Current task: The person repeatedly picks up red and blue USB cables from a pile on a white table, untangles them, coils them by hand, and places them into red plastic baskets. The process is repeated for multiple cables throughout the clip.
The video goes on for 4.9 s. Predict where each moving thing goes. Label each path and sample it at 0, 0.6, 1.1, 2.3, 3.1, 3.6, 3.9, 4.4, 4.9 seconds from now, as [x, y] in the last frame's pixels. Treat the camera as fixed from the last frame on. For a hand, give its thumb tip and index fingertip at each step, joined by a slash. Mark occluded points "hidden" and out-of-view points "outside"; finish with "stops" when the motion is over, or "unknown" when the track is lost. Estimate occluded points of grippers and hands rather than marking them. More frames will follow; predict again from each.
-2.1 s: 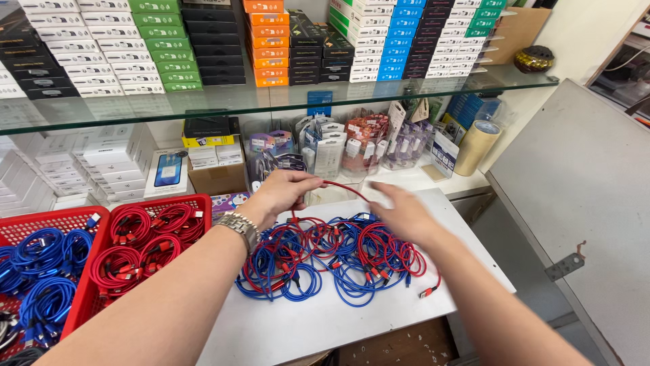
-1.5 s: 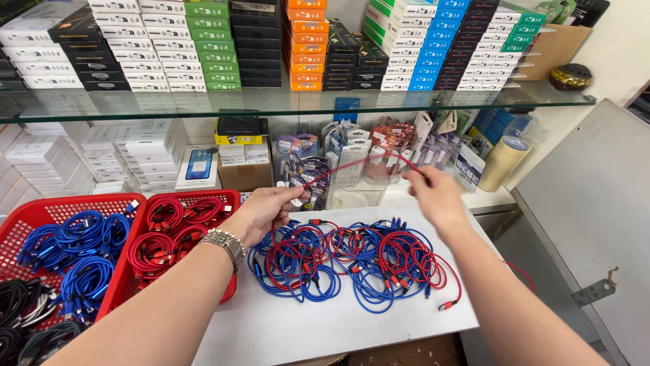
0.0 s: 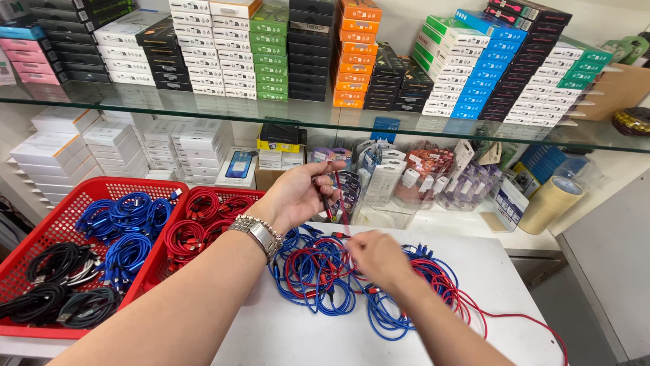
red USB cable: [341, 208] [378, 202] [337, 210] [365, 243] [327, 215] [360, 220] [348, 207] [362, 219] [373, 235]
left hand: [325, 164]/[342, 165] [355, 210]/[365, 228] [335, 163]/[350, 168] [364, 235]/[354, 248] [338, 175]/[343, 184] [351, 210]/[349, 223] [348, 179]/[359, 187] [367, 198]/[361, 217] [384, 216]/[379, 231]
right hand: [345, 243]/[348, 251] [402, 193]/[400, 196] [343, 250]/[331, 254] [379, 242]/[374, 241] [342, 257]/[333, 262] [420, 222]/[413, 222] [340, 268]/[336, 277] [375, 209]/[371, 207] [387, 218]/[376, 221]

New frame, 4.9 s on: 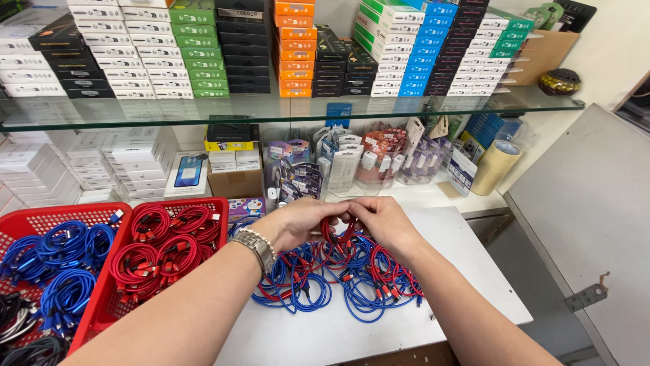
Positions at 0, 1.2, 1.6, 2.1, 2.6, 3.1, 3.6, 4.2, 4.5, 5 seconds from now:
red USB cable: [338, 226] [341, 217] [344, 216] [327, 219] [240, 235] [150, 295] stops
left hand: [347, 205]/[344, 221] [334, 213]/[332, 216] [336, 216]/[338, 213] [320, 216]/[320, 212] [218, 248]/[226, 231] [106, 311]/[120, 297] [115, 304]/[124, 302] [193, 246]/[196, 249] [279, 229]/[281, 231] [357, 243]/[358, 243]
right hand: [350, 207]/[340, 211] [357, 213]/[352, 209] [353, 216]/[354, 200] [343, 216]/[335, 205] [254, 236]/[246, 227] [155, 301]/[146, 287] [147, 300]/[146, 300] [195, 259]/[193, 256] [295, 237]/[296, 236] [395, 263]/[401, 248]

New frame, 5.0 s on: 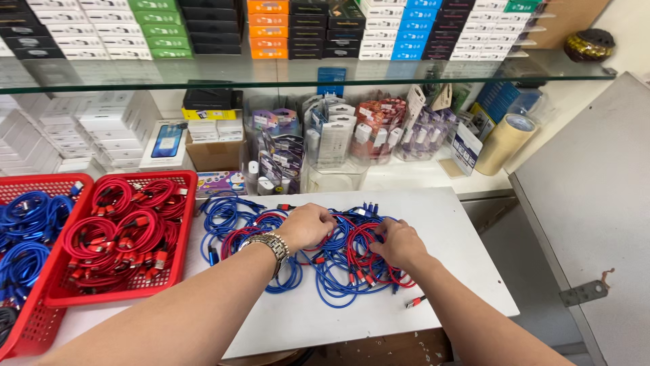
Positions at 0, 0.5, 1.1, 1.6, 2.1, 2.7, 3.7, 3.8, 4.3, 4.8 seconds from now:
blue USB cable: hidden hidden [364, 207] [337, 199] [302, 200] [261, 196] [298, 169] [306, 167] [277, 181] [283, 179]
tangled bunch of red and blue cables: [372, 252] [377, 244] [413, 174] [427, 183] [396, 186] [282, 320] stops
left hand: [331, 226]/[333, 225] [343, 230]/[339, 231] [369, 182]/[356, 194] [323, 185]/[312, 193] [236, 169]/[259, 178] [224, 153]/[247, 160] [286, 167]/[295, 184] [295, 183]/[300, 197] [274, 177]/[276, 183] [274, 177]/[270, 190]
right hand: [372, 248]/[382, 232] [370, 244]/[383, 237] [419, 169]/[404, 171] [455, 156]/[435, 161] [456, 156]/[442, 157] [444, 230]/[452, 216] [314, 165]/[304, 173] [320, 156]/[313, 164] [316, 184]/[311, 175] [297, 177]/[284, 165]

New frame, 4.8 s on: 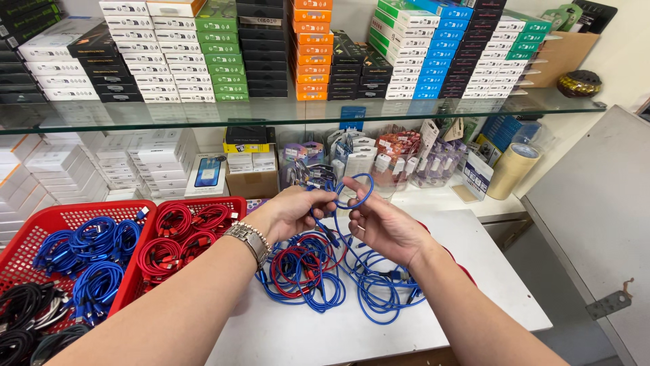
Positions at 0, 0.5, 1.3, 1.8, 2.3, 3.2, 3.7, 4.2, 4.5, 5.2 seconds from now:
blue USB cable: [345, 195] [344, 193] [347, 193] [347, 178] [323, 189] [306, 188] [343, 180] [316, 165] [321, 171] [331, 172]
left hand: [336, 194]/[332, 205] [316, 191]/[320, 199] [354, 184]/[352, 192] [303, 177]/[303, 187] [270, 164]/[283, 173] [288, 164]/[290, 179] [354, 207]/[353, 206] [316, 169]/[324, 174] [317, 179]/[320, 187] [333, 181]/[332, 188]
right hand: [362, 192]/[346, 183] [396, 194]/[397, 186] [365, 213]/[371, 201] [405, 169]/[400, 170] [411, 179]/[403, 186] [341, 241]/[346, 255] [357, 163]/[348, 167] [341, 198]/[326, 206] [347, 195]/[341, 202] [337, 205]/[325, 211]

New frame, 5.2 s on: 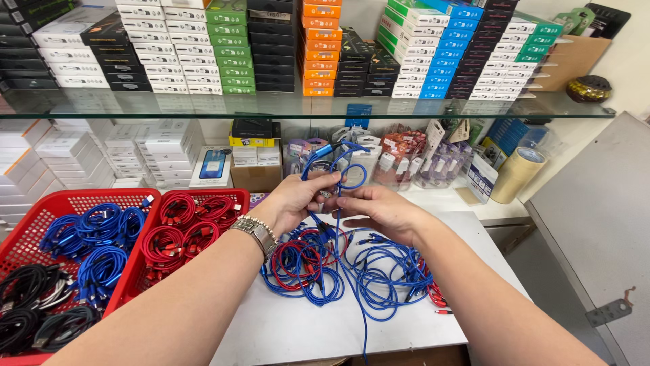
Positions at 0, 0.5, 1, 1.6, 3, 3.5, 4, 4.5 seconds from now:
blue USB cable: [335, 168] [334, 183] [342, 173] [335, 192] [324, 193] [349, 188] [321, 187] [352, 186]
left hand: [337, 177]/[336, 183] [292, 167]/[294, 179] [327, 156]/[326, 184] [317, 184]/[321, 206] [326, 180]/[335, 186] [346, 163]/[367, 181] [319, 165]/[333, 174] [346, 159]/[361, 173]
right hand: [339, 200]/[327, 206] [389, 188]/[385, 199] [358, 184]/[356, 181] [380, 197]/[373, 200] [326, 239]/[309, 244] [400, 172]/[399, 178] [325, 231]/[314, 244] [388, 177]/[385, 185]

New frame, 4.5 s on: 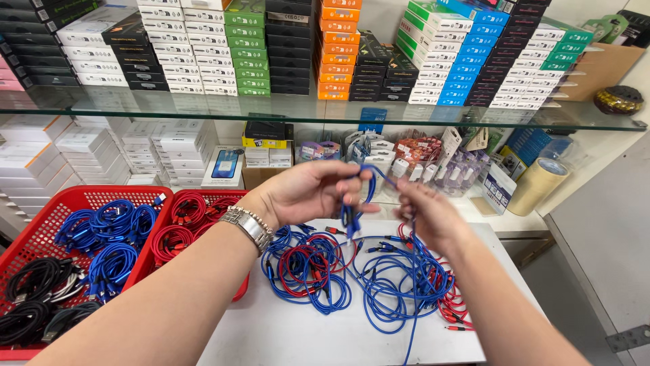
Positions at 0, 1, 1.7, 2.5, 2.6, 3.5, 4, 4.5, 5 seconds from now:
blue USB cable: [361, 191] [355, 178] [350, 209] [332, 218] [335, 207] [361, 192] [361, 202] [355, 213] [339, 212]
left hand: [356, 164]/[371, 178] [342, 142]/[358, 149] [355, 178]/[353, 198] [342, 197]/[335, 213] [334, 181]/[331, 193] [342, 185]/[350, 189] [344, 199]/[351, 204] [347, 207]/[347, 211] [333, 204]/[335, 208]
right hand: [397, 183]/[394, 191] [372, 218]/[364, 223] [399, 198]/[393, 210] [359, 204]/[353, 206] [362, 194]/[350, 195] [377, 207]/[369, 205] [382, 203]/[367, 206] [361, 213]/[359, 205] [353, 209]/[345, 206]

